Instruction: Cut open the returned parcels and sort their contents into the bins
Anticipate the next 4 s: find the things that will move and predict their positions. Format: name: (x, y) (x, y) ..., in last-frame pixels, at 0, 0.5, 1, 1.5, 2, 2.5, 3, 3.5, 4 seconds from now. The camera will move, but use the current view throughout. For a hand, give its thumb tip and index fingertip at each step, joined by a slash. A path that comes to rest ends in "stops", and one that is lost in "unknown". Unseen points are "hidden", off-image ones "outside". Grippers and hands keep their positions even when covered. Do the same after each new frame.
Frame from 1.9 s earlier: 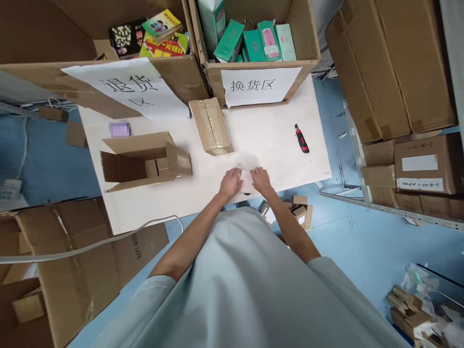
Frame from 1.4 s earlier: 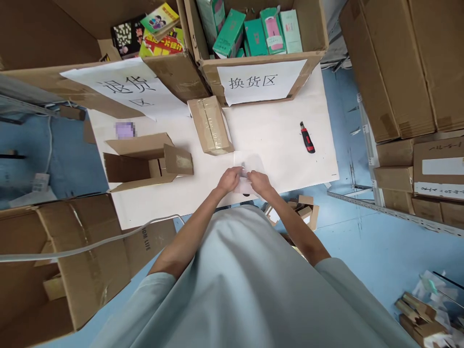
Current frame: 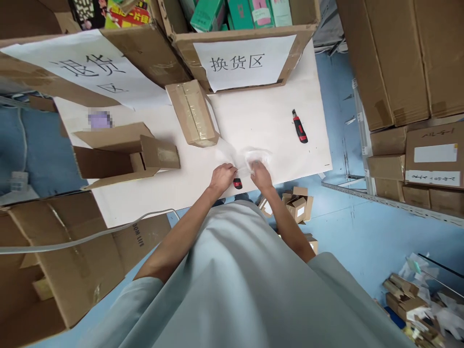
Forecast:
white foam wrapping sheet: (244, 159) (224, 166) (225, 166) (234, 160) (228, 167) (224, 168) (189, 192) stops
small pink printed box: (257, 166) (257, 164) (255, 162) (271, 162) (271, 163) (283, 160) (232, 150) (190, 143) (183, 140)
left hand: (234, 171)/(236, 174) (202, 182)/(204, 182) (222, 183)/(222, 172) (205, 177)/(209, 175) (208, 181)/(210, 176) (213, 181)/(213, 174) (175, 171)/(182, 161) (55, 186)/(72, 177) (70, 185)/(80, 168)
right hand: (255, 174)/(252, 164) (266, 166)/(267, 164) (246, 169)/(252, 158) (275, 165)/(276, 156) (264, 168)/(271, 157) (277, 161)/(277, 161) (183, 167)/(195, 158) (99, 178)/(99, 169) (84, 177)/(97, 166)

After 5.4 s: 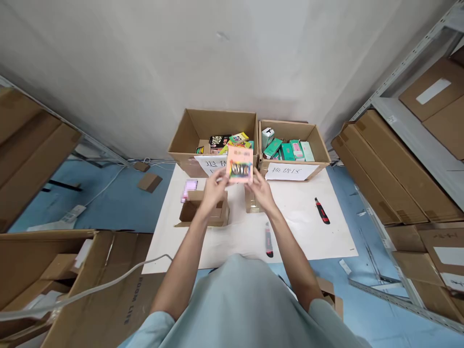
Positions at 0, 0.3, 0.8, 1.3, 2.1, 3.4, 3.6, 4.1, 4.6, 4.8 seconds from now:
white foam wrapping sheet: (250, 240) (250, 240) (268, 230) (268, 230) (213, 202) (203, 215) (203, 215) (261, 228) (360, 326) outside
small pink printed box: (240, 164) (220, 142) stops
open cardboard box: (199, 210) (199, 210) (199, 210) (199, 210) (199, 210) (199, 210) (207, 212) (265, 225) (366, 328) outside
left hand: (232, 174)/(230, 167) (235, 169)/(233, 161) (247, 245)/(247, 234) (253, 237)/(251, 237) (208, 208)/(205, 201) (181, 209)/(186, 212) (180, 211)/(190, 215) (236, 212)/(242, 212) (358, 302)/(345, 295) (366, 335)/(350, 330)
right hand: (247, 180)/(249, 166) (256, 176)/(256, 168) (290, 238)/(296, 232) (291, 229)/(292, 230) (240, 221)/(246, 206) (227, 213)/(231, 212) (223, 216)/(224, 218) (290, 253)/(281, 255) outside outside

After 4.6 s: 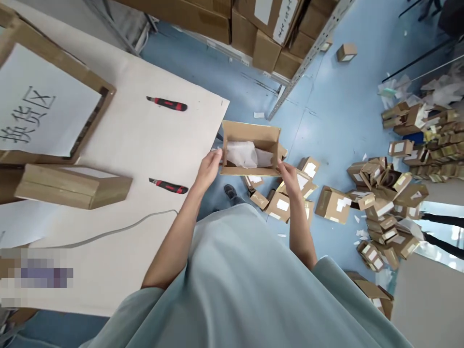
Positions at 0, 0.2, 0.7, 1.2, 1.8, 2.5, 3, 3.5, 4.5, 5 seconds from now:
white foam wrapping sheet: (246, 155) (270, 165) hidden hidden hidden hidden hidden hidden hidden hidden
open cardboard box: (251, 151) (274, 160) hidden hidden hidden hidden hidden hidden hidden hidden
taped cardboard parcel: (74, 186) (74, 186) (74, 186) (76, 187) (86, 193) (144, 242) (137, 242) (132, 233) (127, 238) (122, 237)
left hand: (220, 149)/(226, 152) (249, 157)/(251, 162) (185, 167)/(194, 170) (100, 248)/(122, 235) (58, 308)/(83, 286) (134, 270)/(113, 264) (116, 278)/(116, 268) (112, 266)/(121, 257) (104, 275)/(107, 268) (108, 272)/(94, 273)
right hand: (278, 160)/(272, 168) (300, 168)/(293, 171) (225, 153)/(225, 156) (103, 204)/(99, 185) (106, 214)/(95, 200) (156, 235)/(139, 214) (139, 232)/(138, 222) unknown

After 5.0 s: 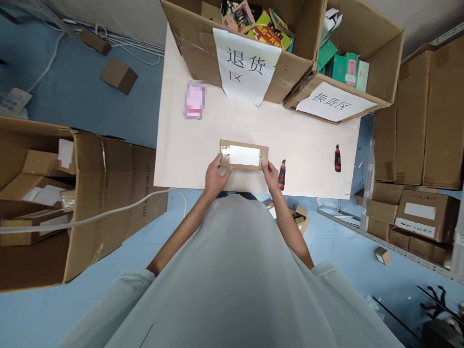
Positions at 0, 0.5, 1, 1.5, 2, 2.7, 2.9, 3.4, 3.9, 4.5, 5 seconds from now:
taped cardboard parcel: (244, 157) (253, 155) (238, 156) (226, 155) (241, 160) (241, 169) (240, 168) (241, 167) (245, 168) stops
red and black utility knife: (282, 175) (282, 175) (282, 175) (282, 175) (282, 175) (282, 175) (282, 175) (282, 171) (279, 170) (239, 168) (237, 167)
left hand: (232, 167)/(224, 153) (250, 174)/(251, 159) (220, 160)/(220, 155) (199, 157)/(198, 157) (224, 162)/(221, 160) (222, 168)/(219, 164) (222, 165)/(219, 163) (219, 167)/(216, 160) (227, 168)/(226, 159) (229, 170)/(231, 160) (229, 170)/(232, 160)

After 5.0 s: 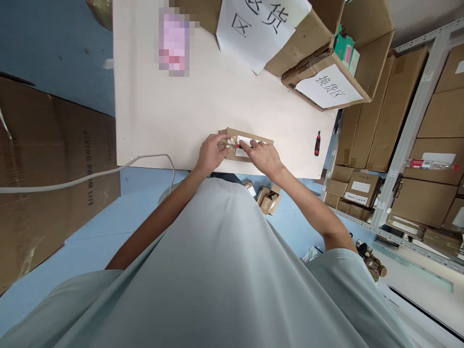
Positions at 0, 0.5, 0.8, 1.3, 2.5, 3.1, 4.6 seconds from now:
taped cardboard parcel: (246, 147) (246, 147) (248, 147) (245, 147) (277, 144) (268, 150) (267, 150)
red and black utility knife: (244, 147) (248, 148) (264, 151) (281, 155) (298, 153) (275, 158) (259, 159)
left hand: (228, 149)/(231, 137) (228, 149)/(230, 137) (228, 149)/(228, 137) (227, 147)/(224, 136) (269, 161)/(280, 123) (262, 150)/(259, 136) (257, 141)/(258, 140)
right hand: (252, 150)/(241, 141) (254, 150)/(246, 145) (269, 155)/(261, 150) (283, 160)/(276, 154) (293, 155)/(285, 151) (273, 161)/(268, 154) (262, 175)/(260, 153)

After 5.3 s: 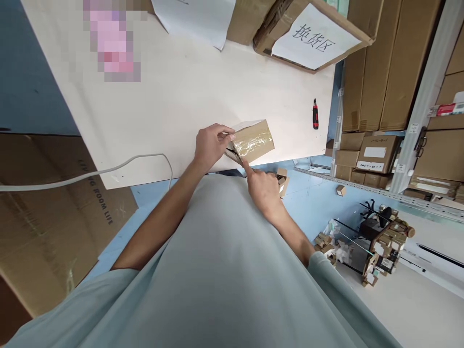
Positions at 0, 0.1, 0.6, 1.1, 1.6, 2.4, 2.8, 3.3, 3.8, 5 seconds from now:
taped cardboard parcel: (251, 141) (251, 141) (248, 141) (249, 139) (251, 143) (252, 140) (251, 139) (245, 150) (241, 148) (244, 135)
red and black utility knife: (241, 159) (241, 159) (274, 146) (268, 144) (265, 147) (237, 150) (237, 146) (245, 145) (271, 155) (275, 139)
left hand: (233, 136)/(236, 134) (232, 135)/(235, 133) (235, 154)/(230, 132) (233, 145)/(229, 124) (230, 144)/(235, 124) (232, 143)/(237, 126) (228, 142)/(236, 127) (223, 148)/(232, 131) (147, 49)/(120, 33) (265, 149)/(263, 126)
right hand: (252, 176)/(243, 157) (251, 176)/(243, 155) (274, 151)/(274, 140) (269, 151)/(267, 140) (268, 154)/(264, 140) (240, 160)/(239, 159) (240, 154)/(239, 151) (254, 153)/(248, 142) (266, 157)/(270, 158) (277, 143)/(272, 132)

